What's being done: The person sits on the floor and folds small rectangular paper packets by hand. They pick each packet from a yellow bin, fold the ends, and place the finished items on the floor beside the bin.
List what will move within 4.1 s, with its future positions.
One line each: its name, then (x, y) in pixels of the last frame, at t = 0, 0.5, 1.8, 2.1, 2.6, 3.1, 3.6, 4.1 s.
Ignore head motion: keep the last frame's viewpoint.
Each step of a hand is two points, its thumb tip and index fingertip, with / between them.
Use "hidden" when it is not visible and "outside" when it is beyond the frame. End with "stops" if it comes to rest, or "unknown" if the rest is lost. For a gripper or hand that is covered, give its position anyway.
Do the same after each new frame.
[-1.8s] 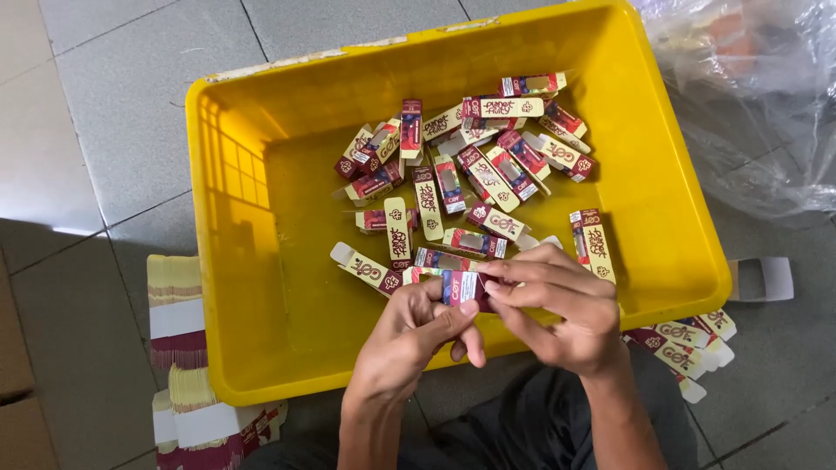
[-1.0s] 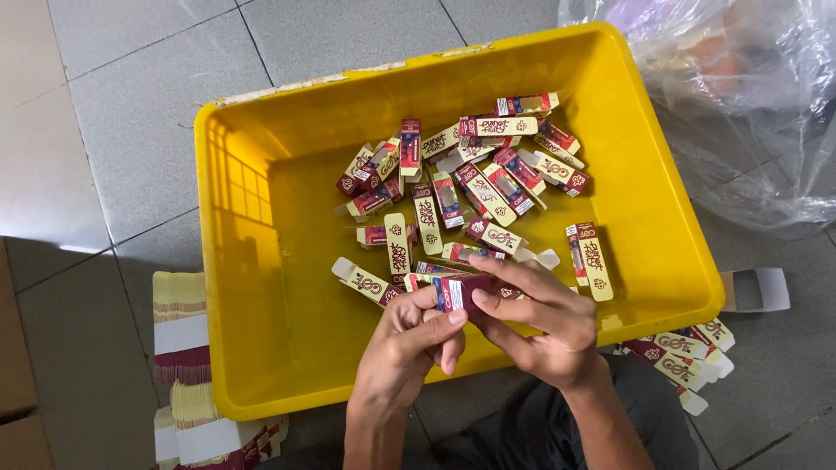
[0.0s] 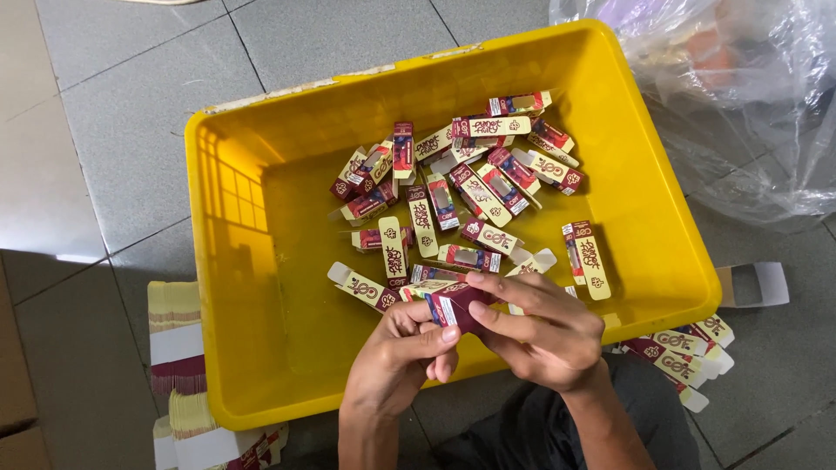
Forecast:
maroon and cream paper packet: (451, 305) (444, 319) (438, 328) (433, 324) (441, 302) (456, 210) stops
maroon and cream paper packet: (669, 362) (669, 362) (669, 362) (669, 362) (669, 362) (669, 362) (669, 362) (710, 371)
left hand: (456, 329)/(455, 341) (458, 351)/(466, 352) (459, 372)/(476, 350) (456, 369)/(470, 355) (436, 336)/(446, 310) (374, 289)/(378, 274) (362, 282)/(367, 278) (360, 279)/(363, 274)
right hand: (476, 323)/(474, 311) (483, 357)/(480, 341) (491, 353)/(487, 355) (482, 361)/(478, 362) (475, 324)/(488, 295) (713, 255)/(726, 245) (685, 403)/(682, 328) (709, 374)/(712, 354)

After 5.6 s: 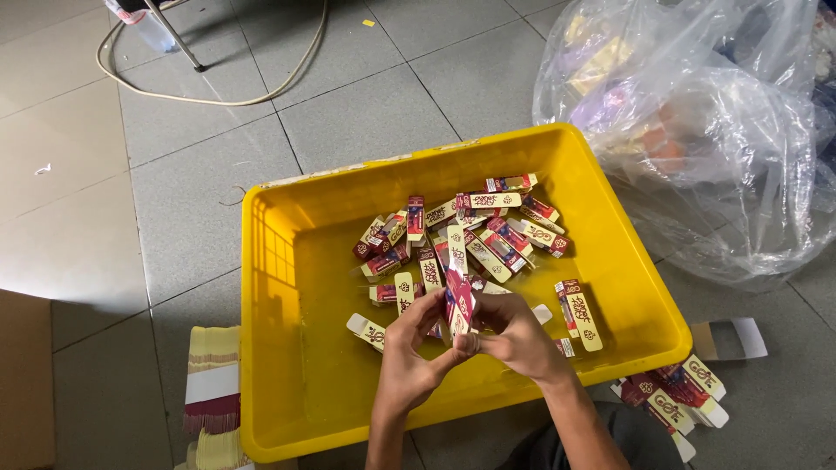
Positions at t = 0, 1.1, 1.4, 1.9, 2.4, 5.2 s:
maroon and cream paper packet: (460, 300) (458, 345) (461, 345) (444, 336) (451, 310) (460, 318)
left hand: (476, 351)/(451, 291) (460, 373)/(459, 366) (448, 365)/(472, 331) (423, 340)/(440, 338) (415, 321)/(442, 325) unknown
right hand: (456, 346)/(452, 335) (479, 377)/(461, 340) (481, 358)/(451, 328) (477, 376)/(457, 336) (457, 335)/(466, 284) (479, 317)/(466, 296)

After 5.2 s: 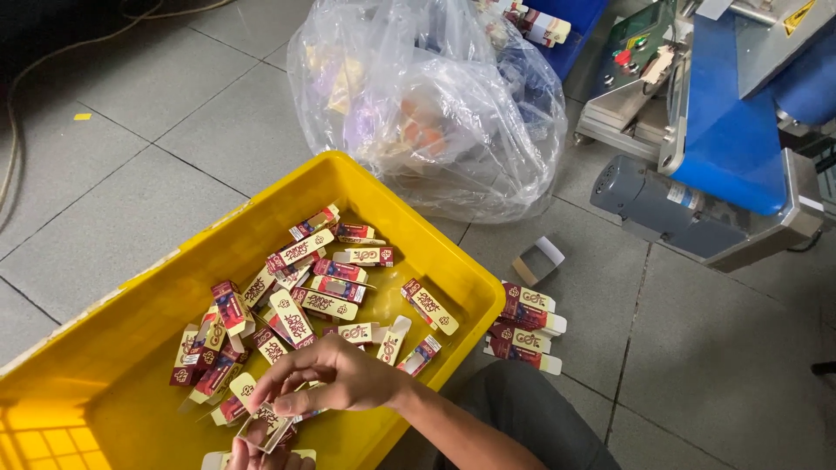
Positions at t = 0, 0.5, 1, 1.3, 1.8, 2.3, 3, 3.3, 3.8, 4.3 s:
maroon and cream paper packet: (266, 428) (270, 438) (272, 450) (262, 443) (261, 444) (255, 450) (259, 437) (262, 427) (254, 433) (250, 447)
right hand: (284, 415)/(261, 402) (290, 426)/(271, 411) (288, 443)/(267, 428) outside/(242, 431) (272, 467)/(251, 437) (269, 468)/(261, 451) (263, 446)/(246, 434) (269, 440)/(252, 428) (276, 440)/(254, 428) (266, 449)/(250, 444)

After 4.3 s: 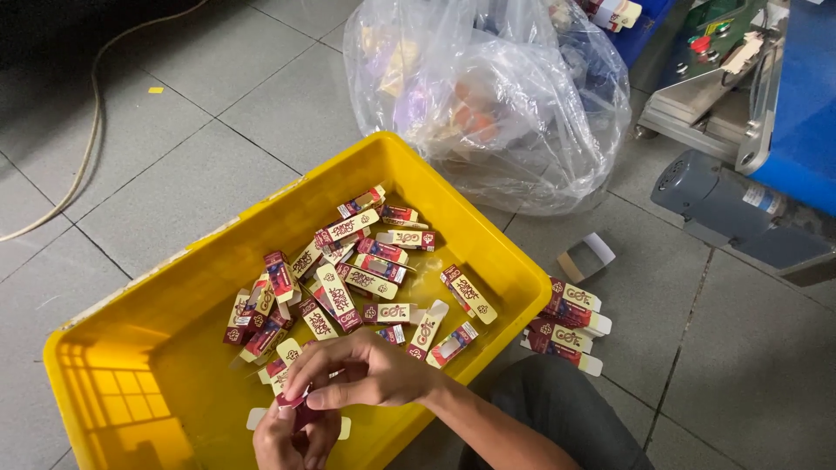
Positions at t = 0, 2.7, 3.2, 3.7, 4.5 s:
maroon and cream paper packet: (298, 402) (332, 435) (336, 401) (332, 397) (306, 386)
left hand: (282, 404)/(322, 392) (308, 437)/(342, 436) (315, 399)/(358, 380) (327, 393)/(343, 407) (314, 388)/(323, 393)
right hand: (315, 405)/(301, 398) (350, 464)/(315, 429) (349, 436)/(318, 394) (348, 400)/(312, 395) (323, 392)/(316, 393)

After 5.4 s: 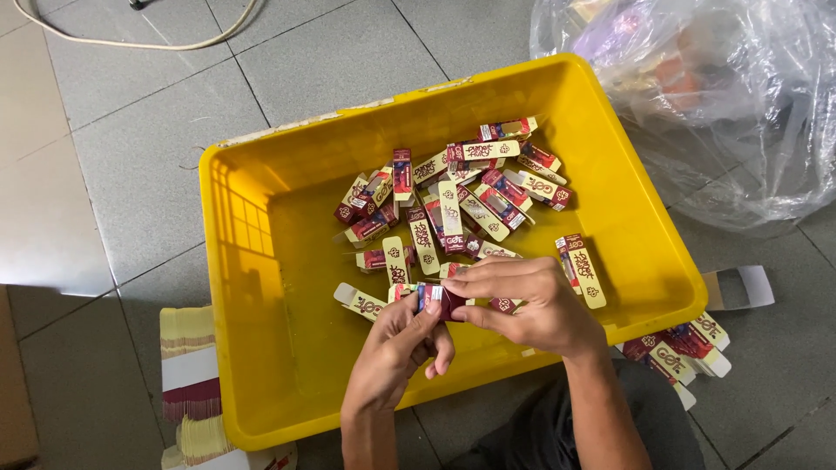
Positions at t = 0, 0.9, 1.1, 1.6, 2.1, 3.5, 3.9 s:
maroon and cream paper packet: (431, 299) (421, 294) (421, 294) (417, 294) (424, 295) (409, 291) (405, 292)
left hand: (437, 302)/(447, 316) (427, 300)/(443, 304) (427, 299)/(445, 303) (425, 299)/(440, 302) (430, 301)/(442, 309) (397, 301)/(415, 309) (382, 300)/(401, 352)
right hand: (460, 321)/(450, 289) (451, 303)/(450, 292) (451, 302)/(449, 292) (448, 300)/(445, 294) (453, 297)/(460, 294) (438, 311)/(431, 295) (441, 319)/(432, 301)

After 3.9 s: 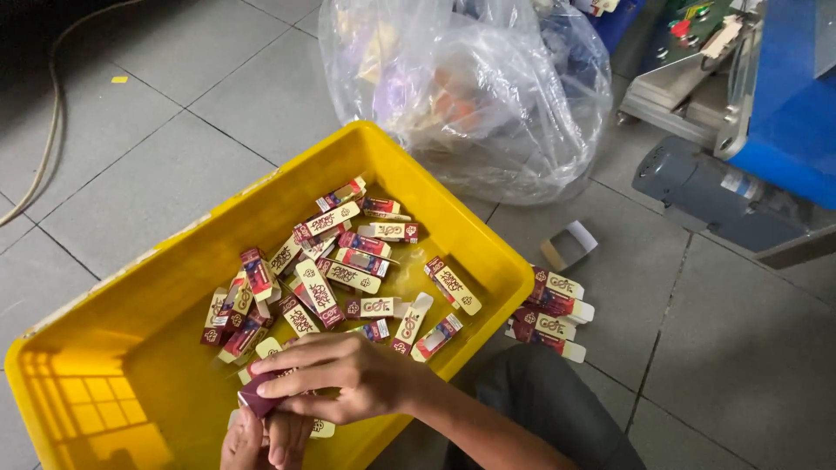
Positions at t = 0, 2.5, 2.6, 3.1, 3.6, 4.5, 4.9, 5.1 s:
maroon and cream paper packet: (265, 392) (276, 399) (293, 393) (374, 335) (397, 277) stops
left hand: (241, 412)/(280, 454) (262, 414)/(284, 396) (275, 410)/(304, 404) (274, 464)/(292, 436) outside outside outside outside
right hand: (293, 405)/(268, 395) (308, 427)/(305, 431) (329, 418)/(318, 429) (408, 393)/(396, 354) outside outside outside outside

